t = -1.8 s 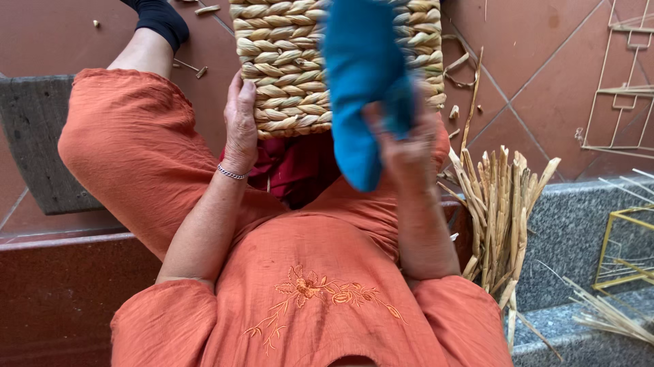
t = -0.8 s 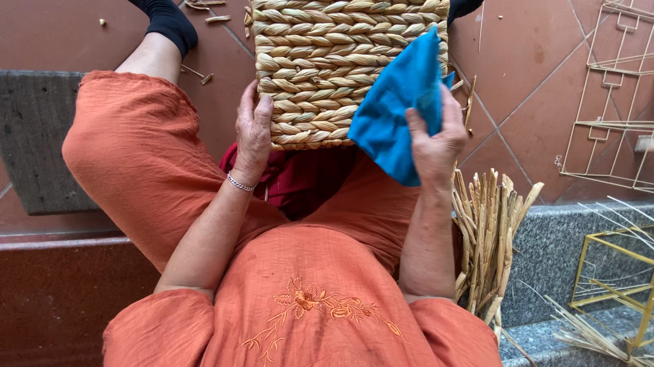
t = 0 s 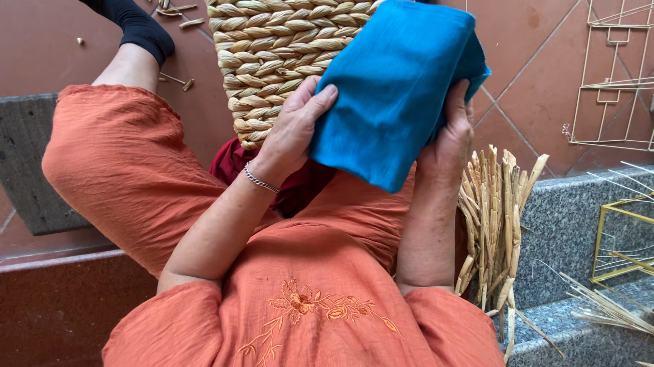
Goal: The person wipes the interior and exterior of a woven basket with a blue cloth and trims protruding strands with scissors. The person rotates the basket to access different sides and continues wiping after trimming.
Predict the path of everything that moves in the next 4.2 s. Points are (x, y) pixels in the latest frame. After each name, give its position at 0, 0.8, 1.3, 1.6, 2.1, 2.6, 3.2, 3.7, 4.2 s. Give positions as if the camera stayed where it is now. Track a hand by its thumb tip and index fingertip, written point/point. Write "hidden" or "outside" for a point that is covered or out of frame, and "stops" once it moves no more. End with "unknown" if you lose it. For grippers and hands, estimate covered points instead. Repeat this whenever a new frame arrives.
woven basket: (301, 61) (301, 61) (301, 61) (301, 61) (301, 61) (345, 35) (326, 22) (330, 18) (348, 9)
blue cloth: (399, 92) (381, 103) (377, 127) (346, 145) (377, 129) (292, 68) (368, 8) (400, 16) (477, 12)
left hand: (333, 91)/(343, 90) (349, 123)/(351, 111) (345, 133)/(337, 121) (353, 162)/(341, 117) (343, 141)/(336, 109) (286, 109)/(250, 72) (250, 88)/(252, 61) (257, 78)/(258, 60) (313, 78)/(303, 47)
right hand: (469, 81)/(445, 59) (424, 125)/(407, 81) (403, 139)/(387, 121) (368, 150)/(367, 133) (372, 155)/(383, 130) (297, 110)/(313, 83) (357, 52)/(377, 30) (392, 52)/(416, 27) (458, 45)/(493, 26)

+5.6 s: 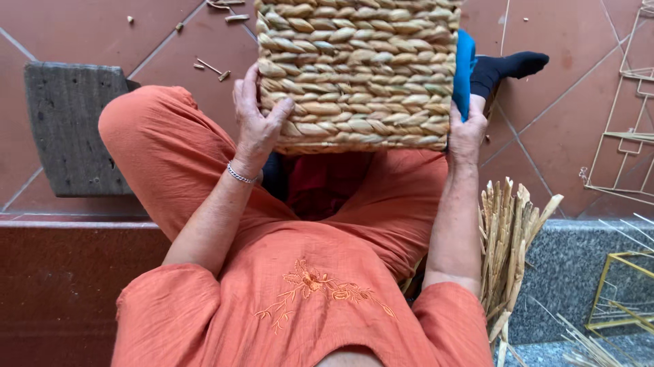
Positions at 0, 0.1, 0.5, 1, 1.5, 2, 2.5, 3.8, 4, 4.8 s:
woven basket: (357, 69) (357, 67) (356, 72) (351, 68) (357, 40) (359, 37) (352, 81) (351, 87) (341, 86) (345, 31)
blue cloth: (463, 73) (470, 81) (329, 48) (443, 75) outside (482, 15) (456, 107) (288, 98) (418, 104) (454, 18)
left hand: (291, 102)/(262, 66) (282, 93)/(253, 65) (255, 87)/(265, 70) (276, 87)/(267, 65) (277, 89)/(267, 66) (282, 92)/(264, 67) (268, 84)/(265, 65) (255, 84)/(271, 75) (260, 77)/(273, 66) outside
right hand: (452, 99)/(462, 87) (462, 97)/(475, 84) (314, 93)/(331, 69) (425, 100)/(453, 82) (278, 23)/outside (468, 32)/(484, 17) (451, 122)/(458, 113) (305, 140)/(314, 115) (401, 128)/(427, 117) outside

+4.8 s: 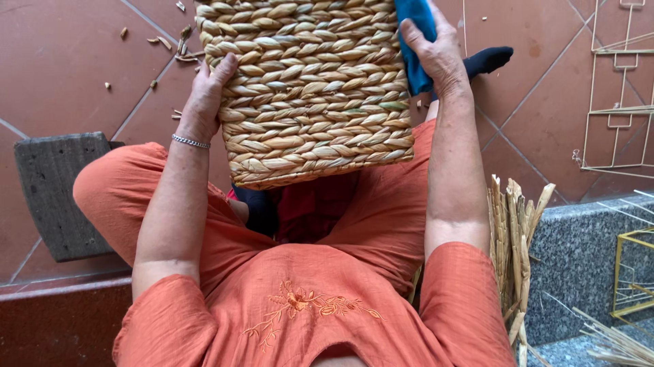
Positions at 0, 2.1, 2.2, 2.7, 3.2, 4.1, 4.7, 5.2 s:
woven basket: (307, 82) (315, 121) (314, 123) (317, 134) (331, 148) (321, 144) (336, 145) (324, 159)
blue cloth: (416, 46) (423, 105) (413, 110) (417, 221) (433, 183) (452, 185) (243, 190) (404, 155)
left hand: (230, 55)/(233, 48) (237, 123)/(227, 101) (236, 123)/(228, 101) (235, 123)/(229, 103) (330, 154)/(334, 151) (418, 162)/(425, 151) (227, 151)/(234, 153) (304, 180)/(297, 178)
right hand: (404, 29)/(415, 5) (409, 103)/(418, 92) (410, 125)/(417, 104) (420, 230)/(423, 206) (431, 188)/(432, 177) (442, 197)/(457, 182) (271, 196)/(247, 180) (400, 176)/(416, 158)

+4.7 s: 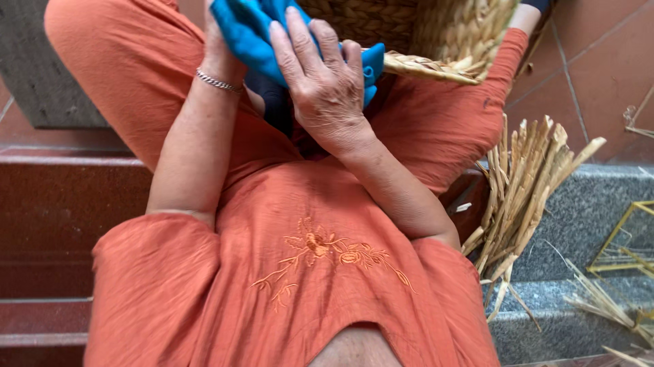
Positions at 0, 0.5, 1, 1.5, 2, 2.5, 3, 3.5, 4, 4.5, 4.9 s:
woven basket: (393, 31) (389, 34) (402, 29) outside outside outside outside outside outside (441, 35) (428, 35)
blue cloth: (276, 41) (499, 59) (500, 66) (306, 22) outside outside outside outside (543, 106) (597, 95) (547, 113)
left hand: outside (359, 53)/(353, 46) (377, 65)/(374, 64) outside outside outside outside (370, 66)/(345, 13) (340, 25)/(319, 1) (359, 61)/outside (418, 88)/(374, 36)
right hand: (309, 64)/(287, 24) (478, 87)/(515, 66) (473, 88)/(514, 69) (329, 57)/(329, 9) outside outside unknown

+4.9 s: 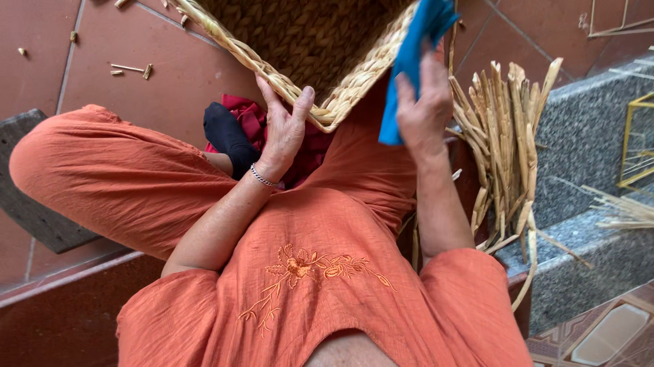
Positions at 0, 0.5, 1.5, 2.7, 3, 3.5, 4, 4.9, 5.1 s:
woven basket: (301, 46) (360, 43) (381, 62) (251, 26) (256, 19) (248, 16) (252, 19) (260, 29) (260, 29)
blue cloth: (414, 61) (450, 118) (391, 201) stops
black-handled scissors: hidden (491, 182) (474, 214) (242, 114) (231, 108) (189, 86) (180, 91) (163, 107) (221, 101)
left hand: (307, 93)/(255, 70) (298, 85)/(260, 64) (247, 49)/(254, 45) (216, 13)/(214, 8) (216, 11)/(221, 17) (214, 19)/(221, 24) (213, 20)/(218, 23) (190, 29)/(195, 30) (190, 35)/(193, 34)
right hand: (400, 72)/(423, 40) (428, 152)/(452, 127) (466, 227)/(490, 221) (312, 104)/(297, 104) (305, 86)/(291, 99) (266, 36)/(263, 80) (254, 55)/(259, 81) (256, 71)/(265, 80) (337, 89)/(316, 71)

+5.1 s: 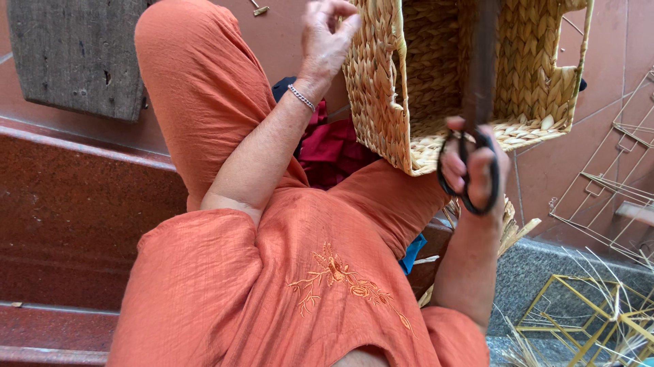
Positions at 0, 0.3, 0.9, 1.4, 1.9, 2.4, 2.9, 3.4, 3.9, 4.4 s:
woven basket: (462, 76) (466, 90) (458, 118) (450, 123) (470, 105) (461, 88) (471, 83) (453, 80) (470, 70) (464, 74)
blue cloth: (413, 253) (413, 253) (413, 253) (441, 247) (575, 240) (563, 130) (556, 101) (568, 109) (594, 77) (481, 58)
black-handled scissors: (475, 122) (502, 230) (431, 285) (439, 267) stops
left hand: (352, 11)/(350, 11) (387, 26)/(383, 35) (357, 50)/(359, 59) (366, 41)/(367, 57) (381, 39)/(366, 5) (383, 46)/outside outside unknown
right hand: (489, 156)/(452, 123) (494, 231)/(488, 224) (415, 279)/(440, 286) (389, 250)/(409, 241) (470, 235)/(477, 228) (461, 136)/(487, 129) (423, 147)/(447, 135) (451, 162)/(457, 151) (529, 119)/(532, 112) (385, 137)/(402, 114)

